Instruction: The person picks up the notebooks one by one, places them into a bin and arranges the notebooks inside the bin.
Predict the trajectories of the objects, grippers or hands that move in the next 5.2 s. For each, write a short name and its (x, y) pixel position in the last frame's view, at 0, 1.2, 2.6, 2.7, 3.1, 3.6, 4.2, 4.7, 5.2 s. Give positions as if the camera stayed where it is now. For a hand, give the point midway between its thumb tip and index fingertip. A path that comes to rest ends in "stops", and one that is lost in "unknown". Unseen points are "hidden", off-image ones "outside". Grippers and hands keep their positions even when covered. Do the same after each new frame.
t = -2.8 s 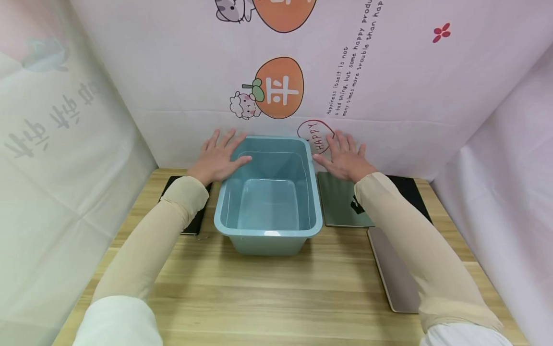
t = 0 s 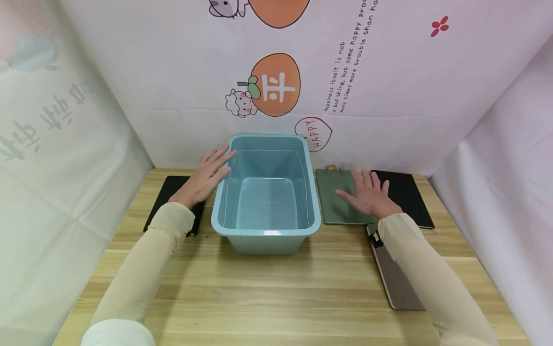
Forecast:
green notebook: (340, 197) (340, 197) (340, 194) (341, 194) (341, 192) (342, 191) (342, 188) (348, 184) (355, 180)
right hand: (350, 180) (355, 207) (361, 201) (362, 200) (362, 195) (366, 191) (368, 190) (376, 187) (383, 182)

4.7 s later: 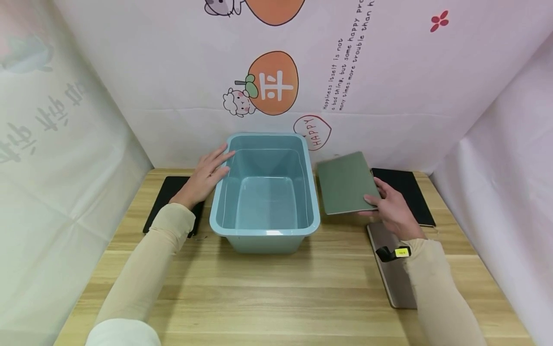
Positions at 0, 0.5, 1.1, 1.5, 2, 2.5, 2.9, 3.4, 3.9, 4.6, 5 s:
green notebook: (347, 183) (354, 179) (360, 168) (359, 159) (348, 149) (331, 144) (319, 144) (302, 149) (288, 154) (275, 157) (272, 161)
right hand: (376, 186) (383, 181) (391, 170) (390, 159) (379, 150) (360, 145) (347, 143) (327, 146) (313, 150) (297, 153) (293, 157)

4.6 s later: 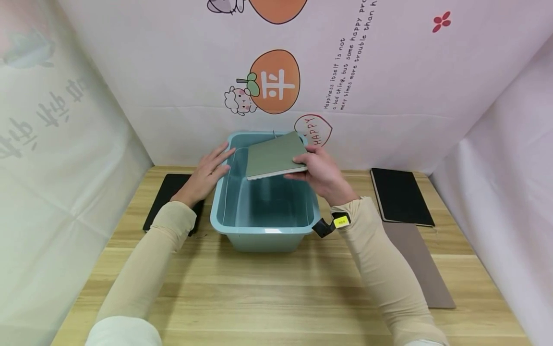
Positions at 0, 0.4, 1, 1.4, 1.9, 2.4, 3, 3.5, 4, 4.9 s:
green notebook: (276, 156) (273, 160) (268, 169) (264, 172) (264, 177) (262, 183) (262, 184) (262, 196) (268, 203) (268, 203)
right hand: (298, 152) (294, 156) (290, 162) (283, 166) (283, 170) (279, 172) (283, 173) (279, 174) (276, 170) (265, 153)

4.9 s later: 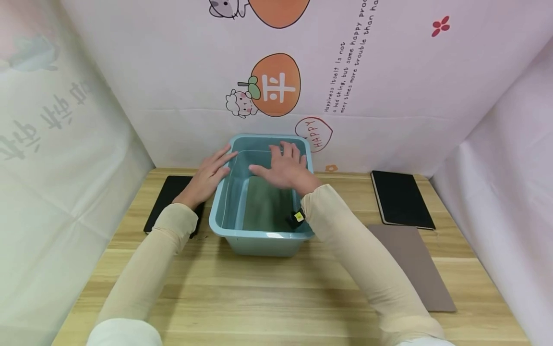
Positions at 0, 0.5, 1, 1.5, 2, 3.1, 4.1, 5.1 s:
right hand: (266, 156) (271, 149) (281, 146) (291, 149) (310, 150) (356, 166) (390, 193) (408, 221)

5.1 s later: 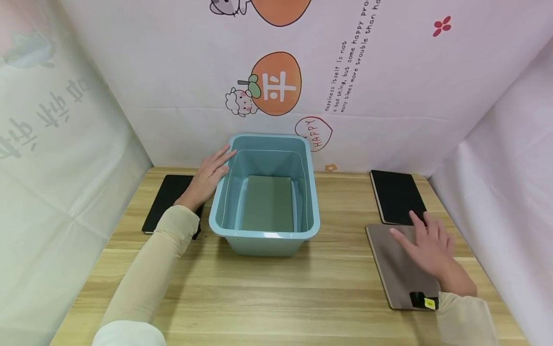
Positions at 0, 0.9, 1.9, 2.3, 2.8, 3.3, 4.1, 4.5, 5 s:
brown notebook: (406, 265) (406, 265) (406, 265) (406, 263) (405, 262) (410, 264) (409, 260) (407, 255) (407, 251)
right hand: (408, 220) (410, 240) (420, 264) (422, 268) (427, 266) (435, 267) (440, 257) stops

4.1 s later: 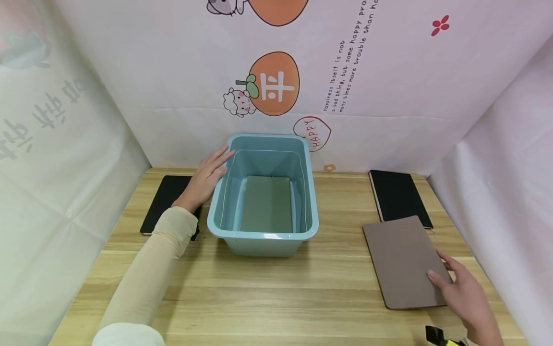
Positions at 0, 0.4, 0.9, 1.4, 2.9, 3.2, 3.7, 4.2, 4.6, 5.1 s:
brown notebook: (407, 262) (407, 259) (407, 256) (401, 248) (395, 216) (390, 210) (386, 200) (381, 191) (374, 184) (365, 175)
right hand: (439, 257) (439, 254) (439, 253) (434, 246) (427, 220) (424, 212) (420, 201) (416, 192) (410, 185) (403, 176)

